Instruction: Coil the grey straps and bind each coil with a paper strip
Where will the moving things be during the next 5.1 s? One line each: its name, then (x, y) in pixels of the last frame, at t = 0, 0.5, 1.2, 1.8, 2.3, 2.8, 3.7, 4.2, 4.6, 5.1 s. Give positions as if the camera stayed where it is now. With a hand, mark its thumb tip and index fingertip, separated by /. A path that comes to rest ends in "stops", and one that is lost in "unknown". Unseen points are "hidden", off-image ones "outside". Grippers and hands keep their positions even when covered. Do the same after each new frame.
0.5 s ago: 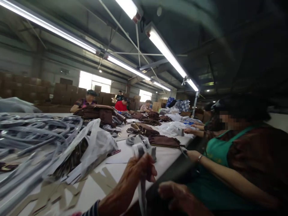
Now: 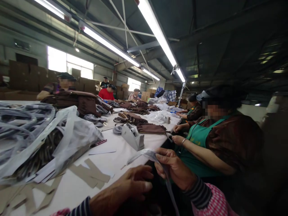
grey strap in clear sleeve: (161, 167) (143, 164) (143, 156) (138, 164) (143, 157) (145, 147) (143, 162) (143, 172) (139, 163) (139, 155)
left hand: (152, 187)/(155, 175) (130, 146)/(130, 149) (130, 149)/(127, 150) (136, 166)/(130, 174) (134, 158)/(130, 167) unknown
right hand: (156, 157)/(154, 162) (147, 164)/(149, 174) (142, 149)/(148, 160) (133, 159)/(138, 165) (145, 163)/(143, 154) (144, 143)/(140, 145) (150, 156)/(146, 171) (142, 168)/(147, 177) (129, 154)/(134, 163) (139, 147)/(145, 155)

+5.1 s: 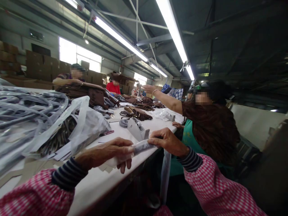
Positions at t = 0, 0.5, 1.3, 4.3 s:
grey strap in clear sleeve: (146, 146) (150, 134) (148, 159) (125, 166)
left hand: (135, 151)/(135, 160) (141, 151)/(147, 154) (142, 163)/(139, 168) unknown
right hand: (147, 139)/(152, 147) (151, 135)/(149, 135) (148, 167)/(147, 158) (129, 155)/(132, 163)

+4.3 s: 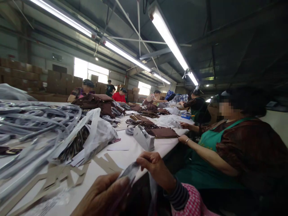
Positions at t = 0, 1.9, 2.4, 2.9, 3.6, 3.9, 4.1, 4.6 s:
grey strap in clear sleeve: (133, 171) (128, 149) (125, 145) (127, 147) (135, 160) (134, 159) (134, 156) (134, 155)
right hand: (136, 161)/(139, 169) (137, 143)/(131, 148) (126, 143)/(126, 145) (128, 147)/(128, 147) (143, 163)/(136, 156) (139, 161)/(135, 159) (138, 163)/(134, 158) (135, 163)/(134, 160)

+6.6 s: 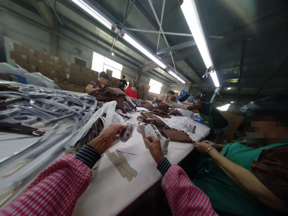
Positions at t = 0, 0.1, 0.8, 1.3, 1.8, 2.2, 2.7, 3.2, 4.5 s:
grey strap in clear sleeve: (127, 132) (129, 133) (131, 135) (134, 139) (150, 153) (146, 157) (146, 157) (145, 157) (140, 147)
tan paper strip: (144, 136) (149, 135) (140, 145) (140, 146) (150, 164) (154, 157) (152, 160) (149, 163) (143, 144)
left hand: (130, 126)/(127, 129) (131, 127)/(129, 130) (134, 129)/(133, 132) (139, 134)/(137, 138) (152, 156)/(145, 159) (149, 165)/(146, 169) (146, 167)/(148, 149) (146, 166)/(146, 164) (144, 143)/(141, 143)
right hand: (145, 139)/(145, 142) (148, 137)/(147, 140) (143, 150)/(143, 153) (142, 142)/(140, 140) (153, 162)/(147, 164) (150, 168)/(149, 172) (148, 165)/(147, 162) (149, 161)/(148, 163) (147, 146)/(142, 139)

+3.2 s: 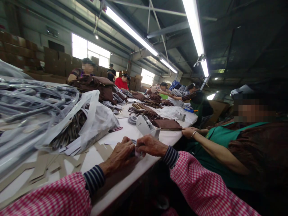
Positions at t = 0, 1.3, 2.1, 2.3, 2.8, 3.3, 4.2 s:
grey strap in clear sleeve: (135, 148) (127, 139) (123, 123) (122, 122) (122, 122) (129, 125) (136, 128)
tan paper strip: (139, 153) (131, 136) (127, 123) (125, 122) (126, 121) (132, 125) (137, 127)
left hand: (135, 157)/(136, 155) (131, 134)/(129, 135) (128, 124)/(122, 122) (126, 124)/(121, 122) (126, 123)/(122, 121) (132, 127)/(128, 127) (136, 131)/(131, 128)
right hand: (138, 151)/(137, 154) (135, 137)/(130, 131) (158, 128)/(158, 128) (157, 127)/(158, 127) (158, 131)/(161, 134) (145, 134)/(148, 138) (137, 127)/(138, 136)

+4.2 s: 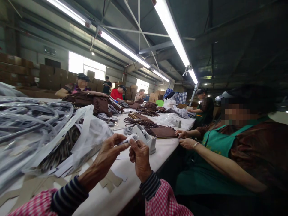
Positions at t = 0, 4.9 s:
left hand: (131, 143)/(126, 141) (144, 164)/(135, 169)
right hand: (132, 139)/(133, 148) (203, 211)/(191, 183)

